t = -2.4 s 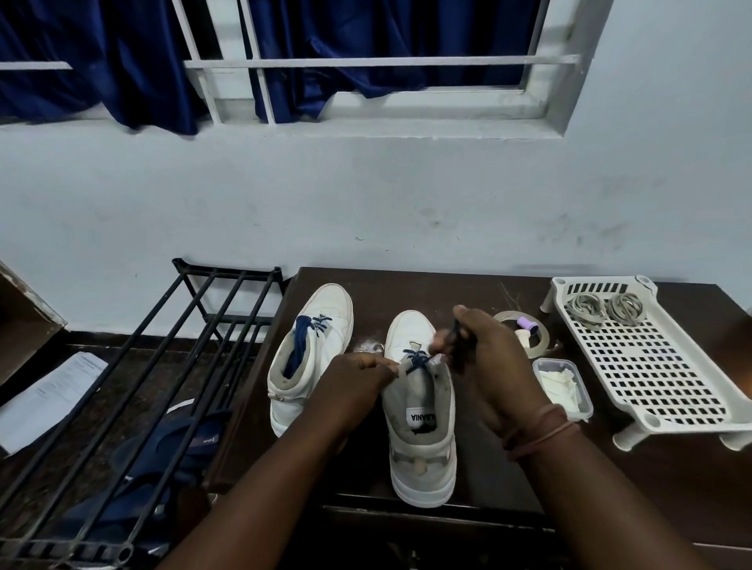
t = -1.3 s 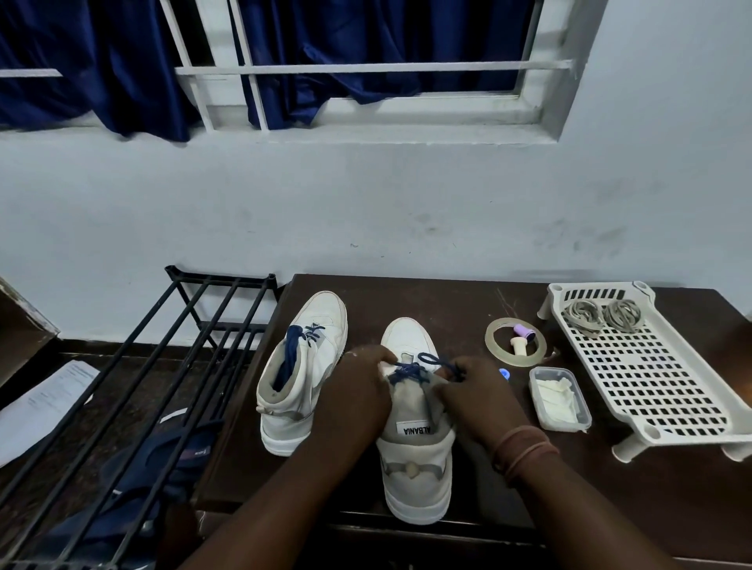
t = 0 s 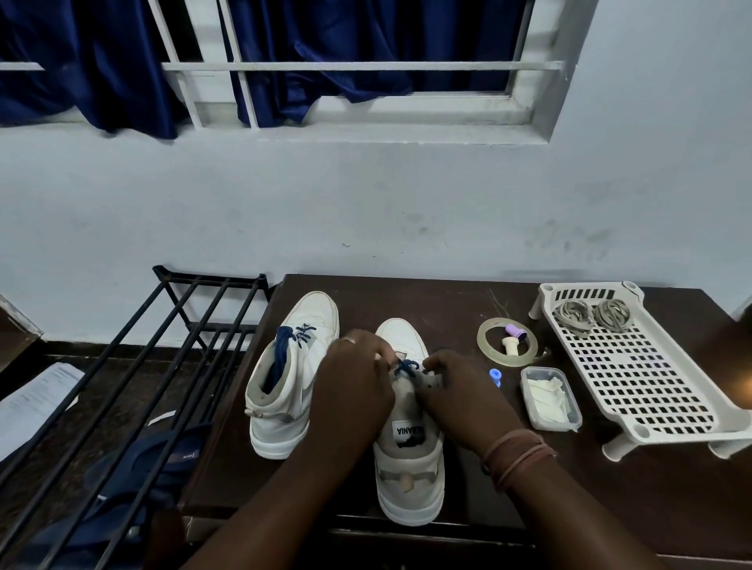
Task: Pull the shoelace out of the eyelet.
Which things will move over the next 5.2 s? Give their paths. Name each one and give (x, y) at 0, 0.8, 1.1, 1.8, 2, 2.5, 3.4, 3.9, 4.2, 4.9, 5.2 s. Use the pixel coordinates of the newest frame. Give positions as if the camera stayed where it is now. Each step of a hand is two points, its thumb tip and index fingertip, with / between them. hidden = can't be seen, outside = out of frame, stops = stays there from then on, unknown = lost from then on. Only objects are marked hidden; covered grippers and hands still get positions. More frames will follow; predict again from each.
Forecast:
white high-top sneaker: (407, 423) (408, 426) (407, 425) (406, 423) (404, 422) (404, 430) (395, 426) (395, 432) (393, 432) (404, 415) (407, 414)
blue shoelace: (405, 368) (408, 369) (408, 367) (402, 364) (382, 355) (393, 375) (408, 368) (402, 374) (400, 368) (405, 358) (407, 358)
left hand: (377, 360)/(388, 366) (410, 388)/(398, 373) (393, 366)/(398, 370) (370, 345)/(377, 354) (360, 319)/(372, 331) (393, 335)/(394, 342) (383, 382)/(394, 383) (401, 370)/(395, 370) (388, 376)/(406, 364) (359, 370)/(371, 379) (374, 396)/(381, 407)
right hand: (421, 391)/(419, 366) (414, 388)/(414, 376) (415, 391)/(414, 376) (423, 389)/(421, 367) (422, 391)/(419, 368) (418, 379)/(414, 382) (418, 376)/(421, 396) (404, 375)/(400, 363) (410, 378)/(402, 377) (433, 371)/(421, 358) (435, 371)/(421, 362)

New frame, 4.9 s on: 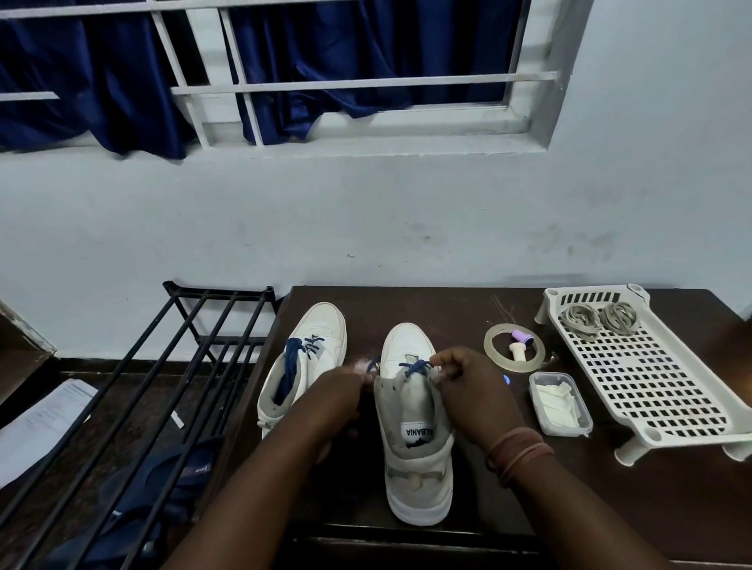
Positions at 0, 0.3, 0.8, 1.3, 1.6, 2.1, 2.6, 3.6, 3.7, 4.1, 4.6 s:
blue shoelace: (412, 367) (415, 366) (413, 364) (419, 366) (407, 367) (412, 369) (421, 368) (422, 366) (420, 368) (428, 369) (428, 368)
left hand: (367, 379)/(380, 388) (384, 405)/(390, 416) (423, 366)/(411, 374) (395, 384)/(400, 382) (389, 385)/(400, 379) (388, 387)/(397, 379) (394, 384)/(401, 378) (406, 372)/(413, 351) (395, 373)/(409, 350) (423, 384)/(412, 377) (418, 374)/(410, 376)
right hand: (441, 379)/(429, 366) (443, 378)/(429, 370) (427, 387)/(422, 368) (450, 361)/(440, 339) (423, 366)/(424, 373) (418, 373)/(423, 376) (426, 340)/(436, 334) (439, 379)/(435, 373) (444, 383)/(436, 379) (441, 382)/(441, 378) (440, 373)/(444, 389)

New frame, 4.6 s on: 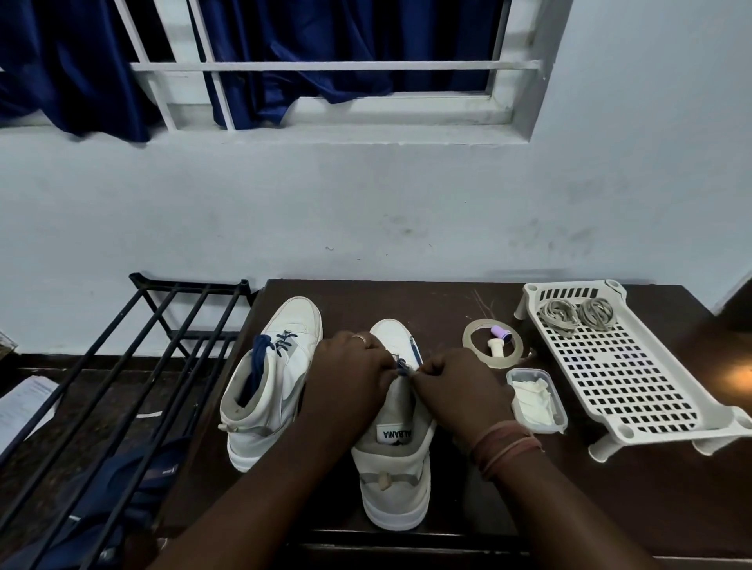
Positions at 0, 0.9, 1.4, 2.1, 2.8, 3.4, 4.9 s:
blue shoelace: (403, 365) (398, 367) (370, 344) (364, 355) (371, 348) (372, 358) (369, 362)
left hand: (393, 372)/(385, 373) (392, 353)/(386, 347) (354, 302)/(357, 312) (355, 309)/(362, 318) (347, 323)/(357, 328) (370, 376)/(367, 372) (374, 375)/(376, 373)
right hand: (415, 371)/(419, 387) (418, 371)/(429, 387) (418, 373)/(429, 387) (423, 374)/(430, 384) (421, 376)/(426, 384) (415, 378)/(396, 372) (390, 358)/(393, 363)

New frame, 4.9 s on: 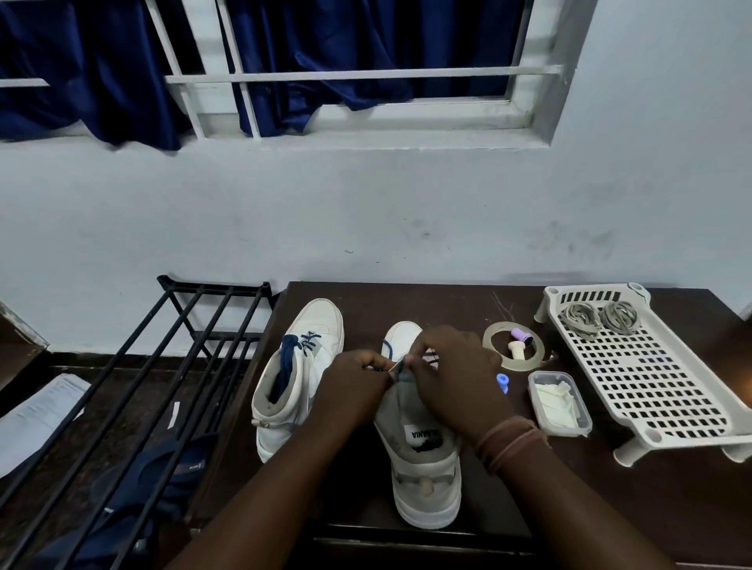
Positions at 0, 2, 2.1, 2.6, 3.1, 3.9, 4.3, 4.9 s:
blue shoelace: (394, 362) (432, 359) (442, 346) (439, 366) (480, 364) (477, 374) (468, 341) (461, 351)
right hand: (415, 358)/(418, 363) (440, 351)/(445, 373) (455, 325)/(451, 345) (433, 358)/(446, 385) (467, 310)/(470, 340) (464, 321)/(465, 348) (468, 315)/(463, 333) (443, 359)/(445, 374)

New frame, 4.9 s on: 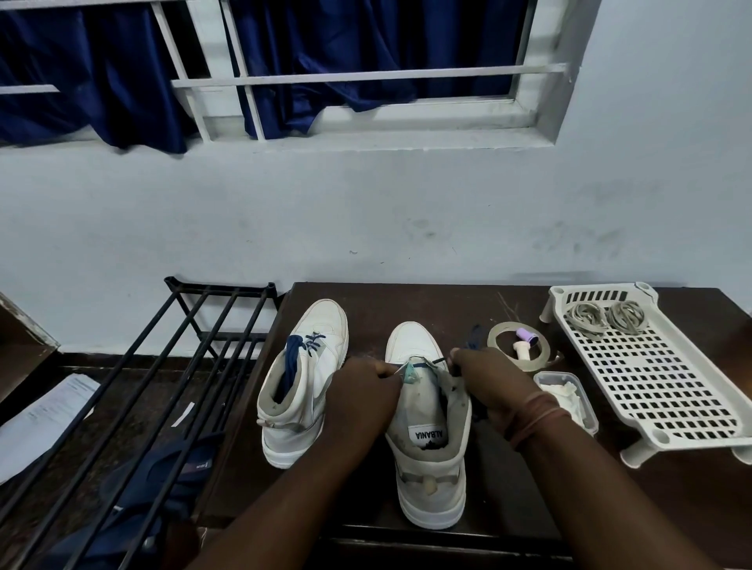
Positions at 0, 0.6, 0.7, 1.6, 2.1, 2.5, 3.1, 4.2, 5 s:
blue shoelace: (465, 351) (450, 359) (454, 354) (460, 344) (463, 354) (427, 362) (383, 345) (391, 344) (415, 354)
left hand: (401, 370)/(406, 378) (401, 369)/(402, 384) (401, 369)/(400, 384) (386, 352)/(398, 342) (403, 371)/(415, 377) (407, 384)/(429, 383) (386, 347)/(386, 316) (385, 341)/(389, 314) (414, 352)/(432, 336)
right hand: (447, 359)/(449, 374) (435, 354)/(440, 377) (439, 362)/(443, 374) (444, 323)/(460, 349) (444, 341)/(461, 367) (458, 354)/(473, 302) (418, 378)/(405, 380) (419, 381)/(406, 375) (446, 352)/(427, 346)

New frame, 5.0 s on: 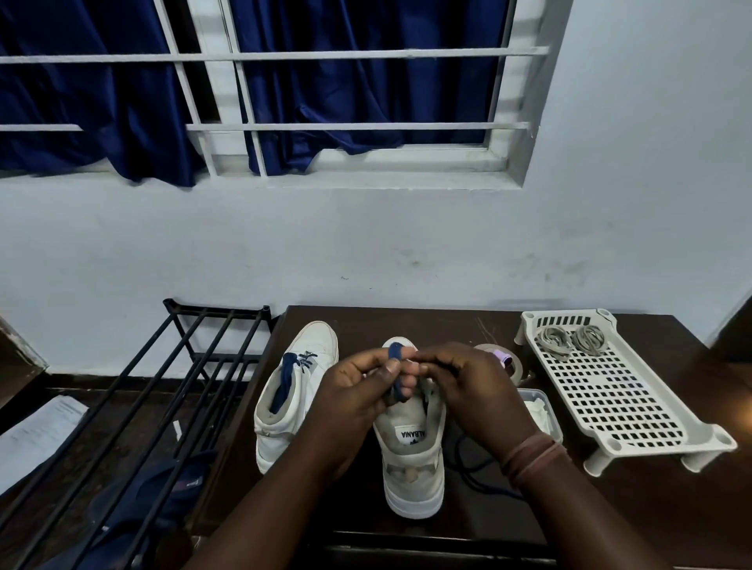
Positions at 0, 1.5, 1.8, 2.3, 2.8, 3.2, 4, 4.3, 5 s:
blue shoelace: (397, 368) (408, 377) (376, 347) (400, 371) (388, 350) (370, 357) (368, 347) (376, 345) (387, 350)
left hand: (396, 365)/(412, 352) (403, 373)/(423, 375) (367, 345)/(378, 323) (398, 356)/(421, 354) (390, 366)/(404, 341) (364, 357)/(373, 337) (358, 342)/(375, 322) (378, 351)/(384, 331) (379, 355)/(403, 343)
right hand: (424, 366)/(408, 361) (434, 345)/(424, 340) (403, 380)/(393, 380) (431, 352)/(418, 347) (408, 370)/(397, 371) (410, 375)/(398, 378) (398, 377)/(385, 369) (402, 370)/(394, 376) (388, 370)/(394, 352)

